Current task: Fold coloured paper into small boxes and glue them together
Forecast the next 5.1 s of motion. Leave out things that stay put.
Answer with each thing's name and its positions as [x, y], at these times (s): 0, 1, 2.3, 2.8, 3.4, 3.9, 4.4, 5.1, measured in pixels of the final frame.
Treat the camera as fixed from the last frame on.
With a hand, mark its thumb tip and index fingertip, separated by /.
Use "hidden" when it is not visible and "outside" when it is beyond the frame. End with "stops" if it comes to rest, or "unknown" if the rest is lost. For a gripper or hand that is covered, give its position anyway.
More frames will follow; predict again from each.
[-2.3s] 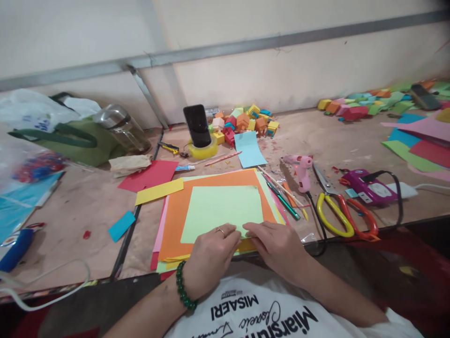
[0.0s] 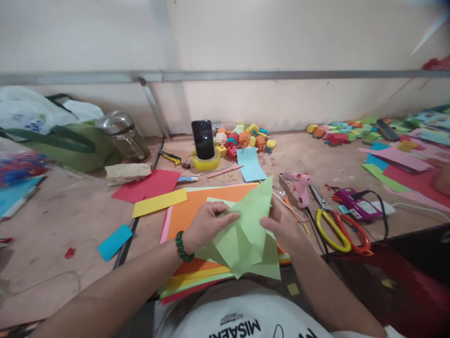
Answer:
light green paper sheet: [245, 228] [244, 234] [248, 238] [244, 242] [240, 244] [235, 242] [233, 230] [220, 244]
left hand: [239, 214]/[225, 225] [237, 218]/[235, 231] [234, 222]/[232, 240] [238, 222]/[216, 236] [235, 223]/[219, 234] [233, 219]/[217, 230] [230, 212]/[215, 224] [240, 222]/[233, 226]
right hand: [260, 213]/[254, 195] [243, 218]/[250, 202] [277, 198]/[288, 176] [292, 194]/[302, 173] [293, 191]/[303, 174] [273, 192]/[281, 176] [248, 211]/[253, 192] [232, 228]/[233, 203]

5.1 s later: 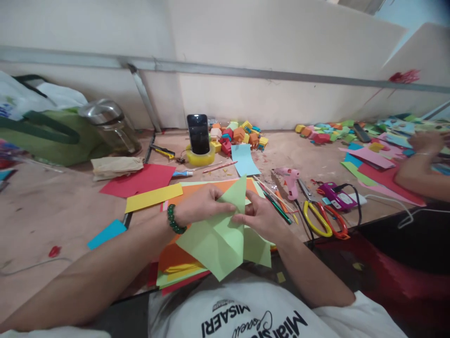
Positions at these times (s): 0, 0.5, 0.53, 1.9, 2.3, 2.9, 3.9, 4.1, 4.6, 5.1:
light green paper sheet: [219, 235] [204, 208] [206, 208] [231, 215] [233, 223] [233, 213] [249, 202] [238, 221] [232, 224] [232, 214]
left hand: [239, 212]/[231, 217] [215, 182]/[210, 186] [217, 183]/[212, 188] [233, 203]/[226, 209] [236, 213]/[217, 221] [228, 196]/[222, 201] [215, 219]/[218, 176] [212, 213]/[221, 206] [208, 228]/[217, 232] [212, 220]/[204, 226]
right hand: [230, 219]/[230, 196] [243, 206]/[241, 192] [240, 207]/[239, 191] [251, 203]/[257, 182] [266, 184]/[273, 167] [273, 177]/[272, 164] [261, 204]/[259, 200] [260, 209]/[258, 209] [251, 240]/[242, 239] [247, 224]/[247, 212]

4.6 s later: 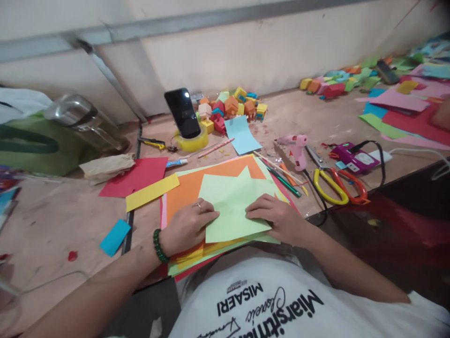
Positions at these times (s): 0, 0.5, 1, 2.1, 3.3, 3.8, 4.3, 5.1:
light green paper sheet: [234, 208] [233, 198] stops
left hand: [209, 216]/[220, 219] [212, 208]/[205, 214] [213, 207]/[210, 193] [212, 206]/[207, 184] [212, 207]/[210, 186] stops
right hand: [256, 221]/[246, 221] [251, 206]/[250, 193] [250, 204]/[250, 181] [252, 200]/[251, 181] [254, 201]/[251, 183] stops

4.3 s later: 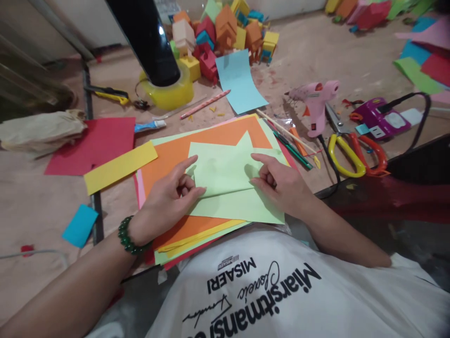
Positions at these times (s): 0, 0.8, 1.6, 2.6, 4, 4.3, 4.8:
light green paper sheet: [224, 170] [228, 169] [226, 169] [230, 170] [234, 175] [236, 175] [242, 186]
green craft knife: [291, 150] [291, 150] [291, 150] [291, 150] [303, 155] [286, 143] [301, 149]
left hand: [201, 186]/[196, 157] [201, 188]/[199, 160] [201, 194]/[220, 185] [204, 205]/[222, 196] [229, 183]/[228, 162] [233, 182]/[230, 163] [232, 183]/[243, 177]
right hand: [255, 178]/[249, 159] [257, 175]/[253, 157] [255, 177]/[244, 168] [238, 200]/[235, 200] [330, 162]/[317, 162] [302, 154]/[291, 151] [266, 215]/[252, 188]

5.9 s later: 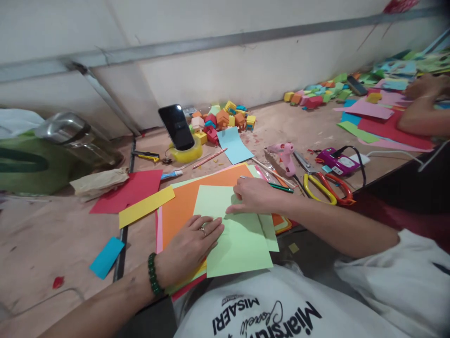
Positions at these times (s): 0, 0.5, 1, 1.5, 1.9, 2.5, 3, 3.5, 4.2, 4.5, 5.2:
light green paper sheet: [237, 235] [236, 235] [236, 233] [234, 231] [231, 219] [232, 214] [231, 213] stops
left hand: [216, 239]/[225, 229] [206, 243]/[224, 234] [207, 261]/[218, 240] [225, 270]/[221, 243] [205, 241]/[209, 250] [213, 225]/[206, 233] [216, 226]/[208, 223] [215, 226]/[213, 210] [215, 228]/[224, 223] [214, 230]/[223, 223] [216, 238]/[233, 231]
right hand: [227, 211]/[240, 201] [237, 194]/[245, 189] [245, 183]/[249, 182] [258, 258]/[239, 220] [253, 234]/[244, 221] [250, 221]/[248, 205] [250, 219]/[248, 202] [249, 217]/[250, 205] [249, 215]/[262, 219] [249, 215]/[259, 219] [250, 215]/[251, 206]

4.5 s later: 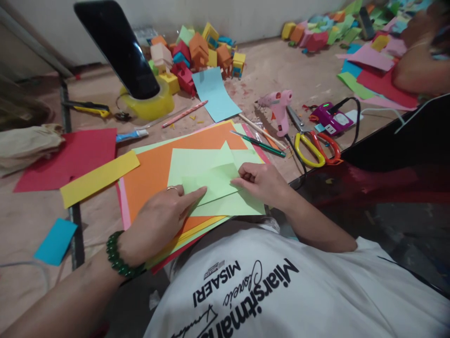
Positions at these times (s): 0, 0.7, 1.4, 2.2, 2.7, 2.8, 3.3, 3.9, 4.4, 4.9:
green craft knife: [262, 145] [262, 145] [262, 145] [262, 145] [262, 145] [262, 145] [262, 145] [262, 145] [256, 142] [266, 176]
left hand: [193, 200]/[204, 192] [196, 209]/[215, 200] [204, 209]/[218, 202] [210, 209]/[222, 201] [190, 219]/[202, 209] [183, 223]/[196, 211] [179, 227]/[194, 213] [190, 214]/[195, 209] [219, 192]/[204, 173] [212, 177]/[208, 179]
right hand: [232, 181]/[244, 185] [234, 182]/[235, 171] [234, 180]/[229, 174] [245, 196]/[244, 198] [254, 193]/[250, 196] [255, 192]/[251, 196] [222, 208]/[219, 208] [272, 166]/[259, 169] [269, 146]/[269, 148] [271, 179]/[266, 178]

